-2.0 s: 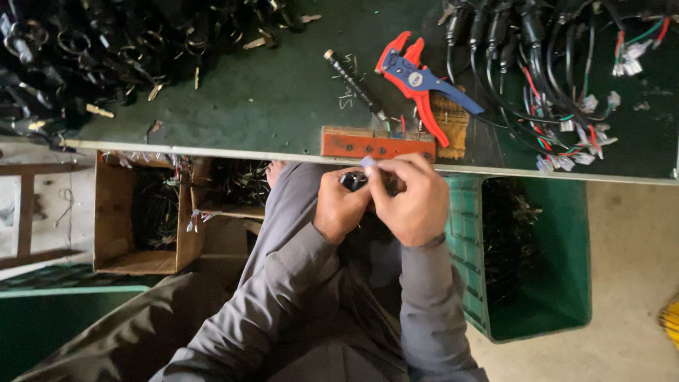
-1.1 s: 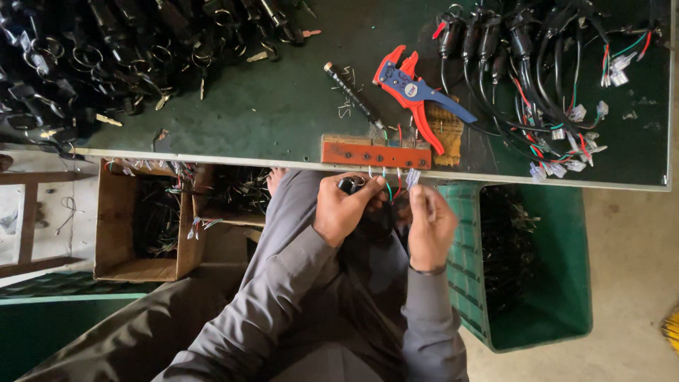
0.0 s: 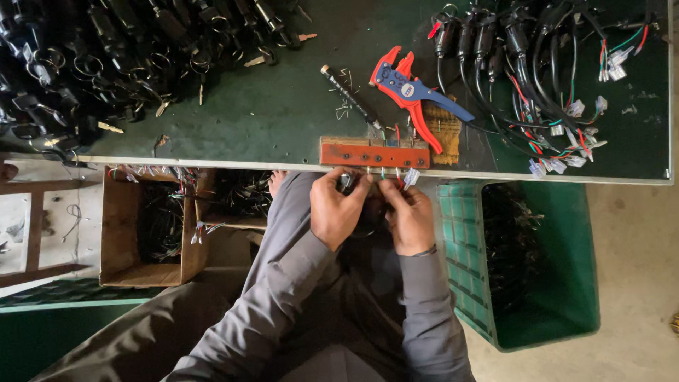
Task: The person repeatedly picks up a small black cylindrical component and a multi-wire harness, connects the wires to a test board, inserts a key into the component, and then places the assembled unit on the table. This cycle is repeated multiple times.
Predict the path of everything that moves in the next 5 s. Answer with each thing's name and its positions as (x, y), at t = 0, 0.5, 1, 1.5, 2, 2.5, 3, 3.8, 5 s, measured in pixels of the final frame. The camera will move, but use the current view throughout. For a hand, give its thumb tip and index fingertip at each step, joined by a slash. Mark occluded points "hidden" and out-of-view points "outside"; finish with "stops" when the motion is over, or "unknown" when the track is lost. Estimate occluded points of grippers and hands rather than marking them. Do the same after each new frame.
black ignition switch with wire harness: (348, 187) (397, 317) (385, 253) (380, 263) (373, 229) (370, 233) (375, 246) (378, 254) (376, 265)
black-headed keys on a ring: (346, 181) (421, 324) (406, 251) (410, 271) (424, 240) (403, 239) (399, 248) (406, 263) (405, 274)
left hand: (369, 177)/(364, 174) (382, 310)/(425, 297) (373, 259)/(396, 240) (372, 273)/(384, 252) (370, 248)/(391, 220) (373, 250)/(393, 222) (376, 262)/(398, 234) (376, 267)/(391, 242) (380, 286)/(399, 255)
right hand: (387, 183)/(383, 183) (384, 182)/(377, 185) (404, 256)/(402, 253) (406, 280)/(410, 264) (420, 243)/(426, 232) (399, 243)/(407, 228) (404, 177)/(399, 179) (393, 267)/(405, 258) (420, 185)/(411, 183)

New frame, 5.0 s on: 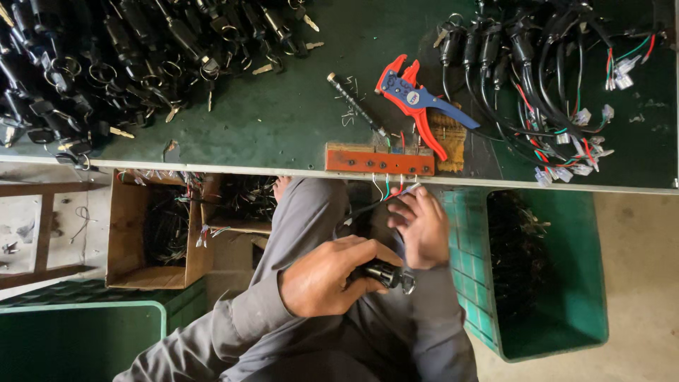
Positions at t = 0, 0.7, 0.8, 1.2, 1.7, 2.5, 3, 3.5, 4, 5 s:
black ignition switch with wire harness: (377, 273) (378, 276) (377, 275) (381, 274) (385, 270) (387, 269) (393, 267) (401, 269) (410, 270) (397, 259)
black-headed keys on a ring: (405, 281) (404, 284) (403, 284) (407, 284) (407, 276) (410, 282) (424, 278) (428, 279) (435, 278) (424, 270)
left hand: (380, 294)/(399, 263) (379, 297)/(395, 266) (380, 297)/(396, 266) (381, 298)/(399, 267) (378, 282)/(399, 260) (383, 282)/(404, 258) (385, 194)/(373, 208) (382, 186)/(380, 203) (378, 183)/(381, 202) (400, 280)/(403, 252)
right hand: (422, 193)/(414, 191) (413, 183)/(416, 184) (413, 182)/(416, 182) (413, 182)/(417, 180) (399, 279)/(401, 278) (412, 267)/(399, 278) (422, 269)/(426, 289) (430, 270)/(429, 289) (437, 269)/(436, 289) (415, 268)/(419, 268)

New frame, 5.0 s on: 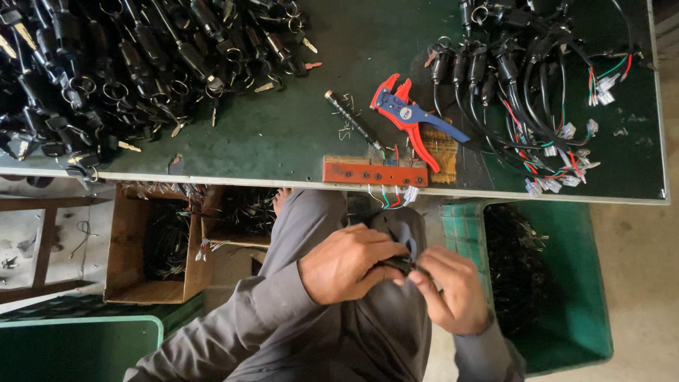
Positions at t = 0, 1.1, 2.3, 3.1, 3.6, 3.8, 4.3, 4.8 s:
red and blue wire stripper: (407, 116) (407, 116) (407, 116) (407, 116) (412, 123) (411, 126) (399, 141) (402, 143)
black pen-shaped rod: (352, 120) (359, 131) (356, 128) (321, 115) (311, 111) stops
left hand: (398, 282)/(402, 255) (342, 137)/(346, 123) (292, 35)/(296, 13) (379, 133)/(383, 111) (389, 128)/(429, 102) (390, 139)/(402, 121) (393, 154)/(395, 134) (393, 160)/(399, 134)
right hand: (414, 273)/(418, 274) (450, 219)/(450, 210) (425, 248)/(425, 240) (415, 261)/(414, 253) (410, 262)/(409, 253) (411, 262)/(410, 253) (402, 261)/(402, 252) (394, 261)/(394, 252)

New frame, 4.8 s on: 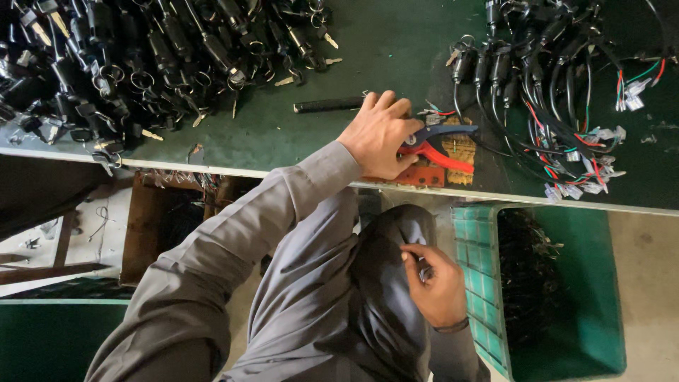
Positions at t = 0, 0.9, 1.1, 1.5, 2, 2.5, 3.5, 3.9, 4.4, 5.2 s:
black ignition switch with wire harness: hidden hidden (222, 22) (375, 270) (369, 240) (371, 236) (365, 236) (367, 230) (358, 214) (352, 205)
black-headed keys on a ring: hidden hidden hidden hidden (364, 244) (368, 234) (364, 232) (366, 227) (354, 210) (351, 202)
left hand: (409, 157)/(416, 131) (240, 59)/(194, 9) (221, 31)/outside (365, 294)/(395, 269) (396, 242)/(398, 224) (401, 235)/(404, 226) (398, 235)/(398, 232) (397, 230)/(396, 225) (383, 207)/(383, 205) (376, 194)/(374, 193)
right hand: (406, 256)/(406, 247) (415, 259)/(415, 251) (418, 258)/(418, 250) (485, 258)/(462, 229) (409, 257)/(397, 246) (417, 254)/(413, 252) (404, 241)/(402, 238) (402, 235)/(401, 235) (401, 208)/(403, 213) (415, 198)/(411, 200)

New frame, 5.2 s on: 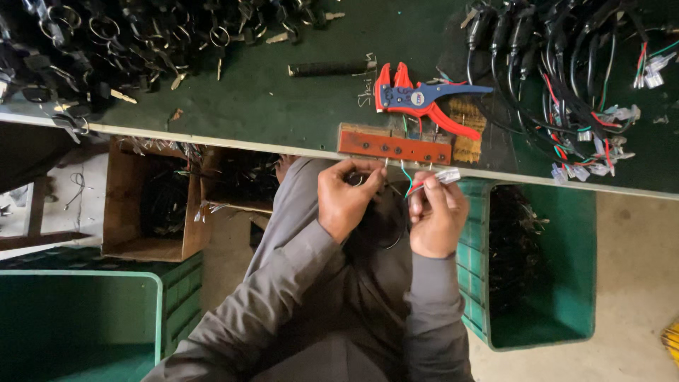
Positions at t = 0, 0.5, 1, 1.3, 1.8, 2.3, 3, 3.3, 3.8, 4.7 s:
black ignition switch with wire harness: (356, 181) (366, 186) (367, 189) (367, 186) (368, 187) (368, 185) (416, 300) (394, 281) (389, 269) (380, 239)
black-headed keys on a ring: (354, 178) hidden hidden hidden hidden hidden (440, 309) (418, 291) (415, 279) (464, 274)
left hand: (383, 170)/(381, 169) (398, 176)/(399, 191) (397, 179)/(397, 192) (397, 175)/(398, 188) (398, 177)/(398, 191) (397, 172)/(394, 176) (405, 316)/(433, 288) (387, 298)/(407, 278) (388, 291)/(402, 268) (379, 252)/(395, 229)
right hand: (427, 178)/(422, 179) (418, 177)/(421, 178) (417, 179)/(424, 184) (434, 177)/(428, 182) (425, 174)/(421, 183) (408, 179)/(399, 180) (412, 172)/(407, 178) (411, 167)/(399, 170) (414, 180)/(398, 182) (441, 268)/(447, 257)

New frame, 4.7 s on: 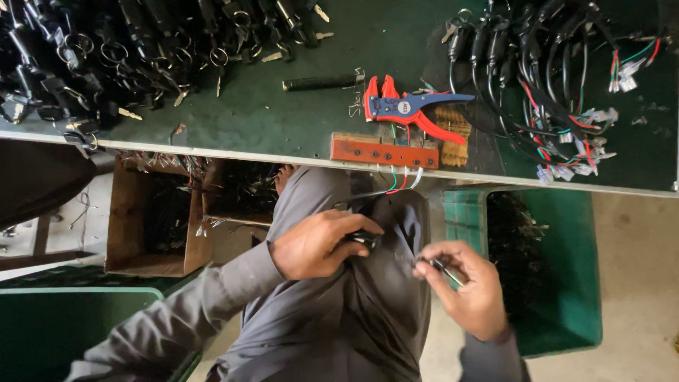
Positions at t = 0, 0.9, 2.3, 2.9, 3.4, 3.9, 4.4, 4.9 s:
black ignition switch with wire harness: (362, 240) (370, 252) (378, 271) (376, 268) (379, 271) stops
black-headed keys on a ring: (445, 272) (397, 255) (402, 273) (400, 270) (402, 274) stops
left hand: (361, 252)/(375, 230) (367, 265)/(385, 239) (381, 288)/(396, 258) stops
right hand: (423, 267)/(428, 256) (395, 261)/(399, 254) (397, 181)/(401, 178) (410, 178)/(408, 181) (409, 179)/(410, 182) (408, 177)/(411, 180) (393, 177)/(393, 176) (382, 177)/(384, 174)

